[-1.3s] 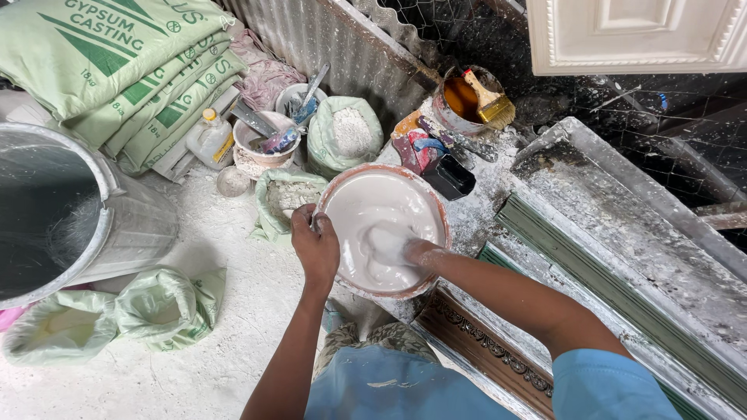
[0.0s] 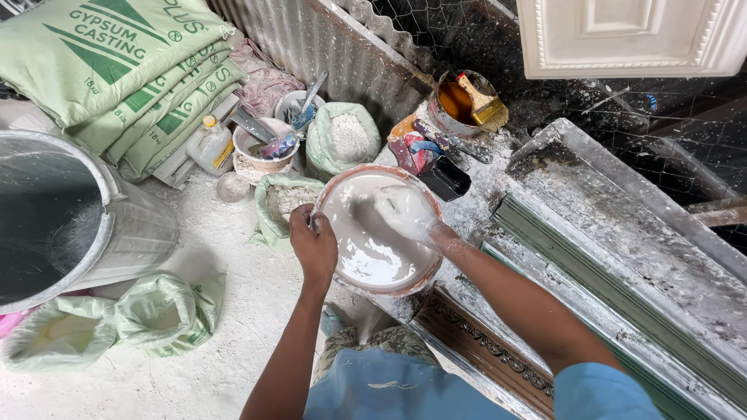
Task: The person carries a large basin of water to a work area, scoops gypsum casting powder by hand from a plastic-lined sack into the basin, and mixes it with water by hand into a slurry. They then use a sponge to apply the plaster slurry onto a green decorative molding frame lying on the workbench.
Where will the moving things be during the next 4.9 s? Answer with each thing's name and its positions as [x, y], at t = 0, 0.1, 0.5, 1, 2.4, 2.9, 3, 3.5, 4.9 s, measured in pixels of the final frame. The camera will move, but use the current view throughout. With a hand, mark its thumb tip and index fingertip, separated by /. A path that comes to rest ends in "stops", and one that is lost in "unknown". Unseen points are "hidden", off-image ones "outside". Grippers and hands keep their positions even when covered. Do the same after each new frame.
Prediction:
black rectangular plastic scoop: [446, 178] [446, 178] [446, 178] [446, 178] [434, 218] [445, 227] [454, 225] [433, 221] [378, 210]
left hand: [319, 217]/[313, 208] [319, 217]/[312, 207] [317, 216]/[310, 207] [311, 214]/[303, 205] [424, 218]/[420, 208] [430, 232]/[423, 226] [439, 233]/[429, 226] [432, 254]/[438, 233] [368, 238]/[382, 211]
right hand: [380, 200]/[382, 208] [385, 195]/[378, 208] [384, 206]/[380, 208] [375, 212]/[381, 214] [544, 307]/[536, 302] [521, 307]/[512, 303] [518, 307]/[510, 303] [501, 307]/[492, 303] [489, 315]/[482, 308]

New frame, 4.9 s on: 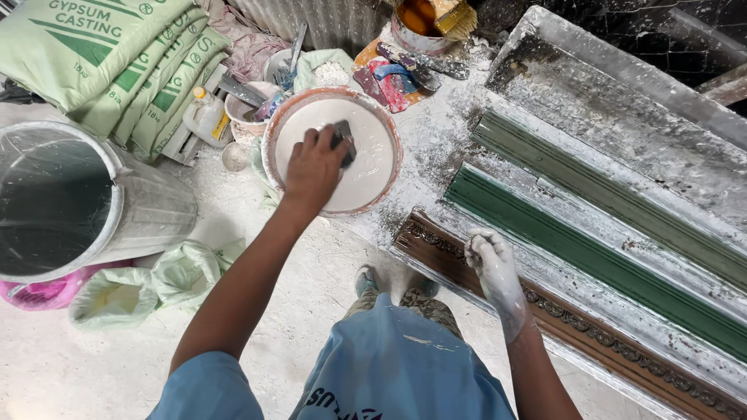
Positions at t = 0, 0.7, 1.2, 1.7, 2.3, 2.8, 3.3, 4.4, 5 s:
black rectangular plastic scoop: [342, 142] [346, 144] [349, 145] [346, 145] [358, 141] [455, 136] [489, 136] [485, 139] [581, 183]
left hand: [337, 173]/[347, 142] [350, 173]/[338, 168] [325, 157]/[322, 142] [324, 155]/[326, 137] [322, 139]/[329, 128] [425, 135]/[426, 124] [467, 133]/[464, 128] [471, 135]/[471, 122] [565, 176]/[568, 162]
right hand: [477, 239]/[470, 233] [497, 251]/[490, 242] [490, 246]/[484, 238] [489, 248]/[483, 241] [493, 250]/[486, 243] [554, 267]/[546, 259] [590, 288]/[583, 279] [594, 305]/[590, 294] [660, 372]/[656, 358]

